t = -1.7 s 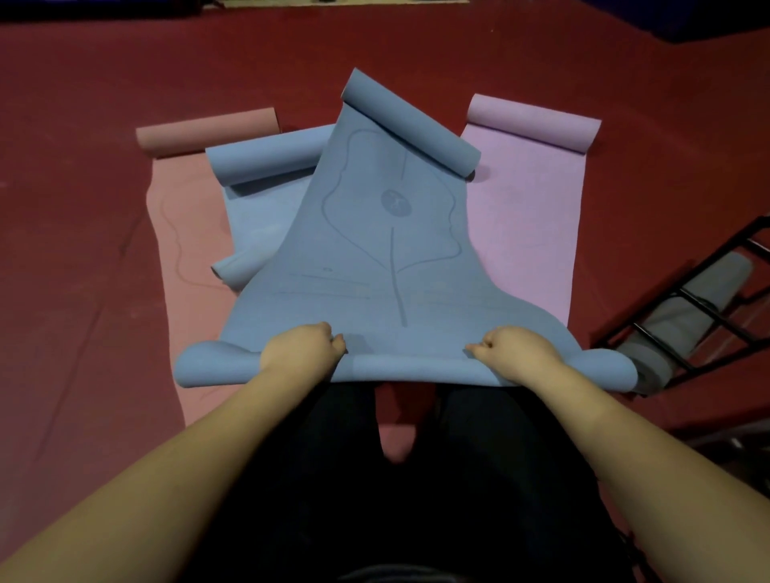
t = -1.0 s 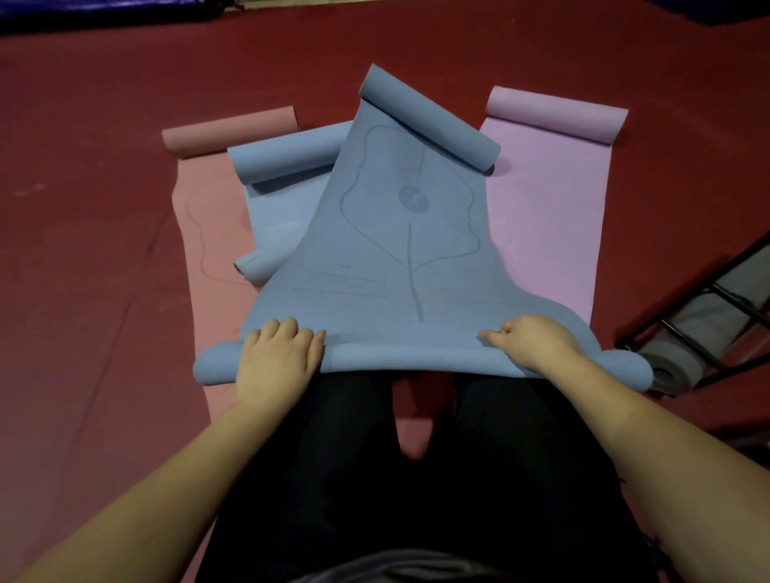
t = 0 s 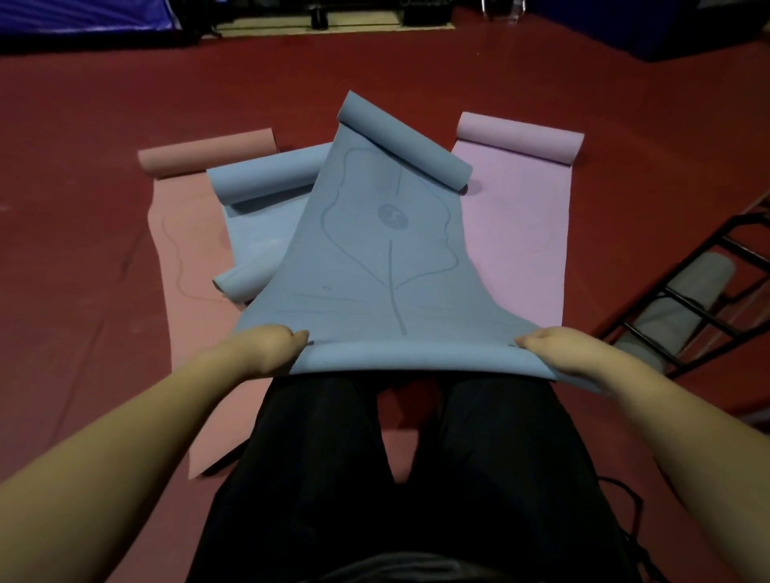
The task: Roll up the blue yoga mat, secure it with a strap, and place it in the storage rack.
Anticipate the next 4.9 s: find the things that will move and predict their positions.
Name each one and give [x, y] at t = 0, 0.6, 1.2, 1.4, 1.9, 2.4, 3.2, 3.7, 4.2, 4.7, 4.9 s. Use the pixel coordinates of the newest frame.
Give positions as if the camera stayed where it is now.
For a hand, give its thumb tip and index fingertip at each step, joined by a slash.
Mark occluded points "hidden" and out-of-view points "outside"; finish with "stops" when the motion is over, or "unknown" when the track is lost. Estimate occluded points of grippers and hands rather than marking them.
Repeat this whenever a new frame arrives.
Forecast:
blue yoga mat with line pattern: [392, 286] [393, 286] [395, 285] [396, 284] [398, 278] [397, 285] [395, 284] [402, 282] [404, 276] [402, 291] [403, 291]
left hand: [302, 329]/[287, 351] [315, 329]/[294, 352] [321, 331]/[305, 352] [323, 316]/[308, 343] [328, 291]/[302, 305] [325, 320]/[309, 329] [328, 314]/[307, 345] [323, 316]/[313, 307] [334, 290]/[317, 314] [337, 306]/[319, 319] [337, 307]/[322, 318]
right hand: [515, 339]/[522, 346] [500, 337]/[517, 354] [530, 324]/[541, 359] [518, 342]/[537, 364] [510, 313]/[528, 334] [501, 331]/[520, 345] [499, 323]/[519, 338] [503, 323]/[519, 347] [505, 303]/[517, 321] [497, 314]/[507, 331] [490, 329]/[517, 346]

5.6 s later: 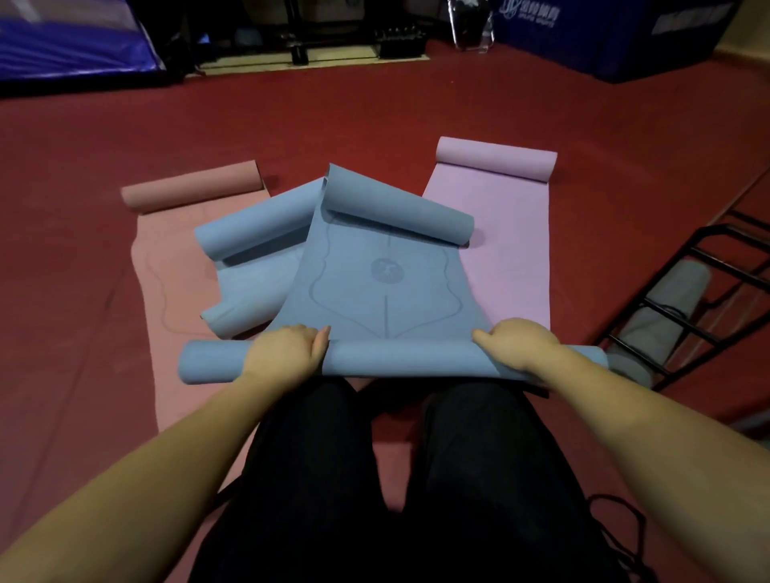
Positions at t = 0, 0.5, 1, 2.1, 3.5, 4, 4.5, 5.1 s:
blue yoga mat with line pattern: [387, 315] [388, 321] [389, 320] [391, 337] [397, 342] [400, 338] [402, 332] [402, 351]
left hand: [326, 326]/[311, 349] [326, 330]/[311, 342] [327, 325]/[311, 343] [341, 336]/[319, 348] [350, 329]/[336, 343] [352, 317]/[339, 338] [352, 328]/[328, 349] [357, 330]/[332, 357]
right hand: [477, 331]/[495, 343] [472, 338]/[493, 353] [467, 333]/[487, 350] [472, 335]/[491, 354] [479, 330]/[491, 350] [463, 355]/[492, 369] [457, 325]/[481, 340] [474, 332]/[490, 351]

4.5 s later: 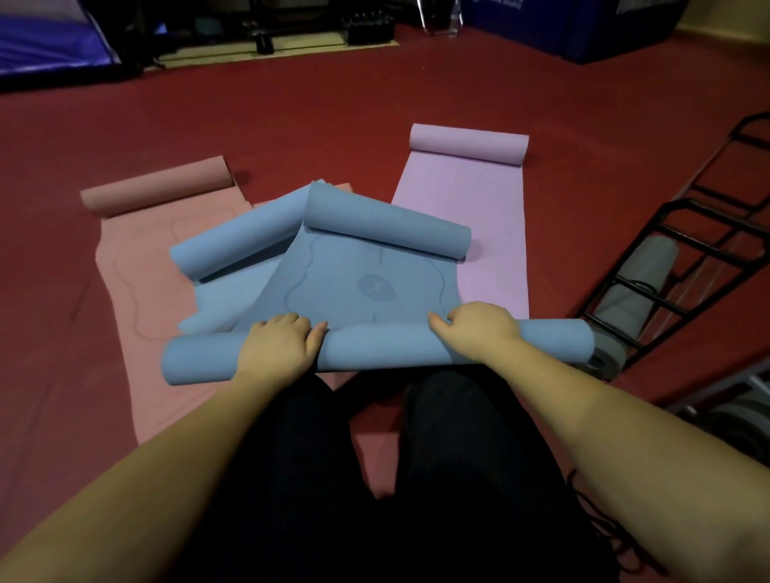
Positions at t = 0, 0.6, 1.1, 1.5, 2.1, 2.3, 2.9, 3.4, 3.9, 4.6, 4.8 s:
blue yoga mat with line pattern: [377, 325] [377, 343] [378, 335] [378, 332] [385, 348] [384, 344] [383, 337] [385, 335] [385, 356] [390, 348] [391, 347]
left hand: [324, 323]/[303, 346] [330, 325]/[307, 354] [322, 307]/[311, 327] [317, 335]/[302, 351] [336, 328]/[316, 352] [336, 320]/[317, 340] [325, 312]/[310, 339] [304, 324]/[288, 353] [320, 330]/[300, 357] [316, 302]/[297, 334] [307, 316]/[289, 348]
right hand: [432, 314]/[457, 326] [448, 319]/[465, 337] [436, 330]/[464, 343] [433, 311]/[456, 329] [451, 327]/[466, 343] [445, 321]/[469, 339] [433, 323]/[461, 334] [440, 311]/[462, 328] [450, 329]/[465, 344] [445, 335]/[469, 346] [442, 325]/[465, 338]

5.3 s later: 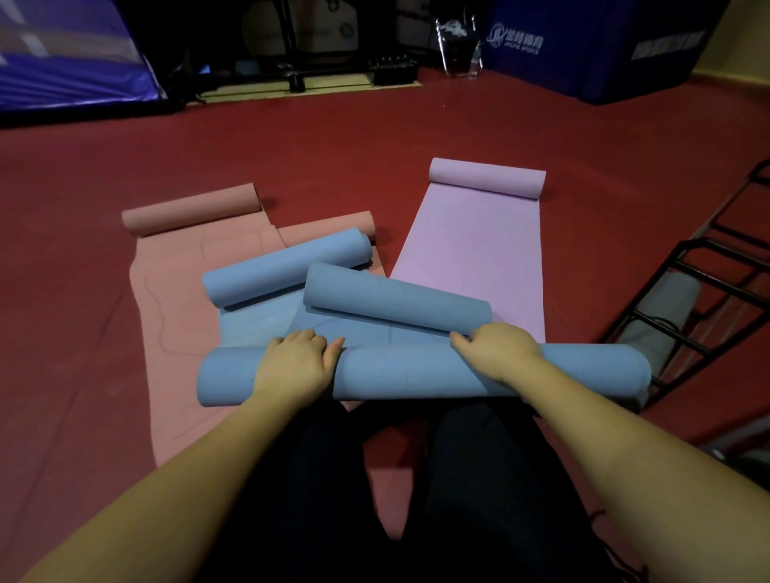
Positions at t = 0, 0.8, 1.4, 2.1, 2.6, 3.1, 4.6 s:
blue yoga mat with line pattern: [413, 363] [408, 375] [408, 370] [415, 381] [411, 373] [409, 368] [407, 378]
left hand: [338, 340]/[319, 364] [347, 342]/[329, 349] [332, 323]/[314, 354] [348, 345]/[320, 374] [350, 334]/[329, 343] [333, 318]/[317, 347] [355, 336]/[335, 340]
right hand: [455, 332]/[476, 350] [453, 356]/[476, 368] [447, 340]/[469, 354] [453, 348]/[469, 353] [446, 359]/[467, 365] [441, 342]/[460, 349] [440, 359]/[461, 364]

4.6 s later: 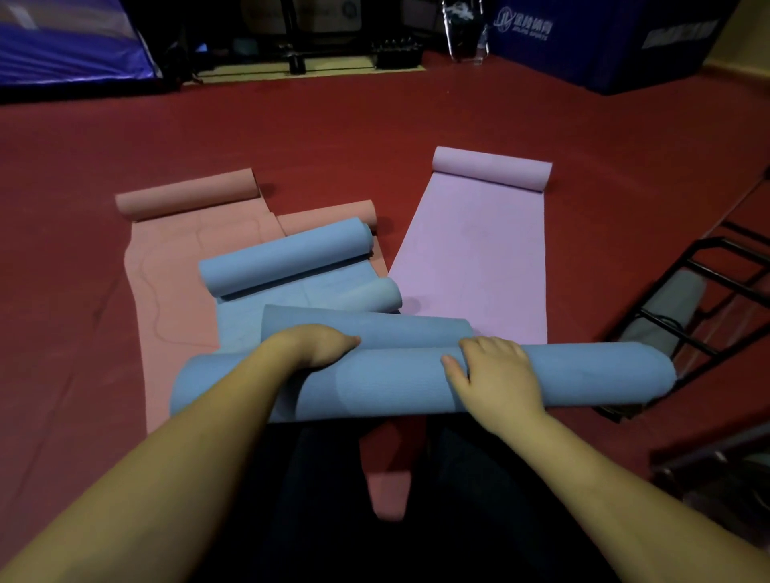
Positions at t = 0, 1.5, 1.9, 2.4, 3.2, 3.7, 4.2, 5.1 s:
blue yoga mat with line pattern: [413, 377] [419, 388] [415, 376] [412, 368] [415, 371] [417, 379] [411, 361] [413, 355]
left hand: [359, 334]/[337, 336] [347, 339]/[333, 360] [351, 326]/[331, 341] [352, 316]/[336, 330] [355, 321]/[334, 338] [362, 356]/[334, 368] [370, 313]/[350, 331] [361, 388]/[362, 321]
right hand: [448, 360]/[468, 365] [441, 342]/[455, 351] [445, 322]/[461, 343] [430, 347]/[455, 355] [433, 324]/[456, 339] [425, 333]/[435, 346] [431, 339]/[448, 342] [430, 317]/[451, 328]

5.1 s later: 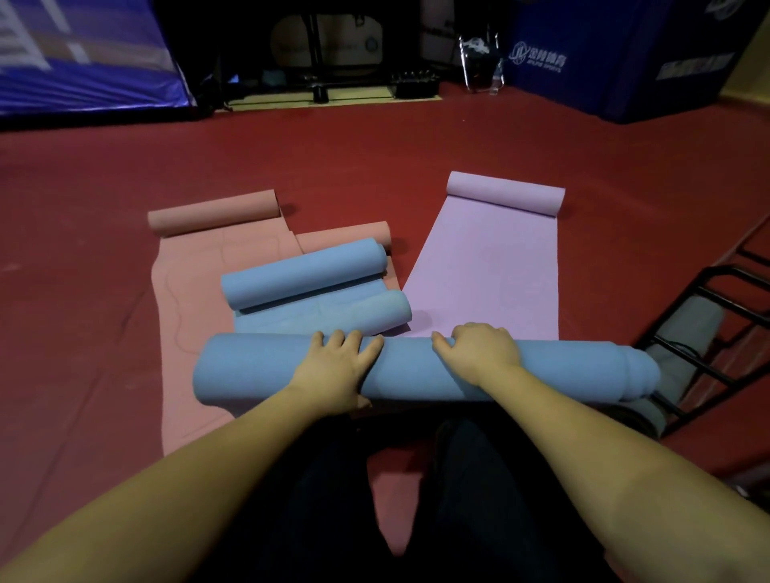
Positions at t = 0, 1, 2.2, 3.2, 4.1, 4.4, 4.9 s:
blue yoga mat with line pattern: [421, 369] [422, 382] [417, 367] [412, 376] [419, 378] [415, 384] [410, 371]
left hand: [370, 399]/[374, 334] [360, 427]/[360, 347] [362, 400]/[368, 329] [385, 329]/[370, 342] [372, 416]/[369, 339] [375, 424]/[375, 345] [379, 382]/[384, 348]
right hand: [438, 333]/[459, 345] [428, 335]/[440, 350] [429, 325]/[451, 341] [432, 346]/[455, 346] [433, 329]/[452, 342] [434, 331]/[450, 346] [421, 340]/[451, 347]

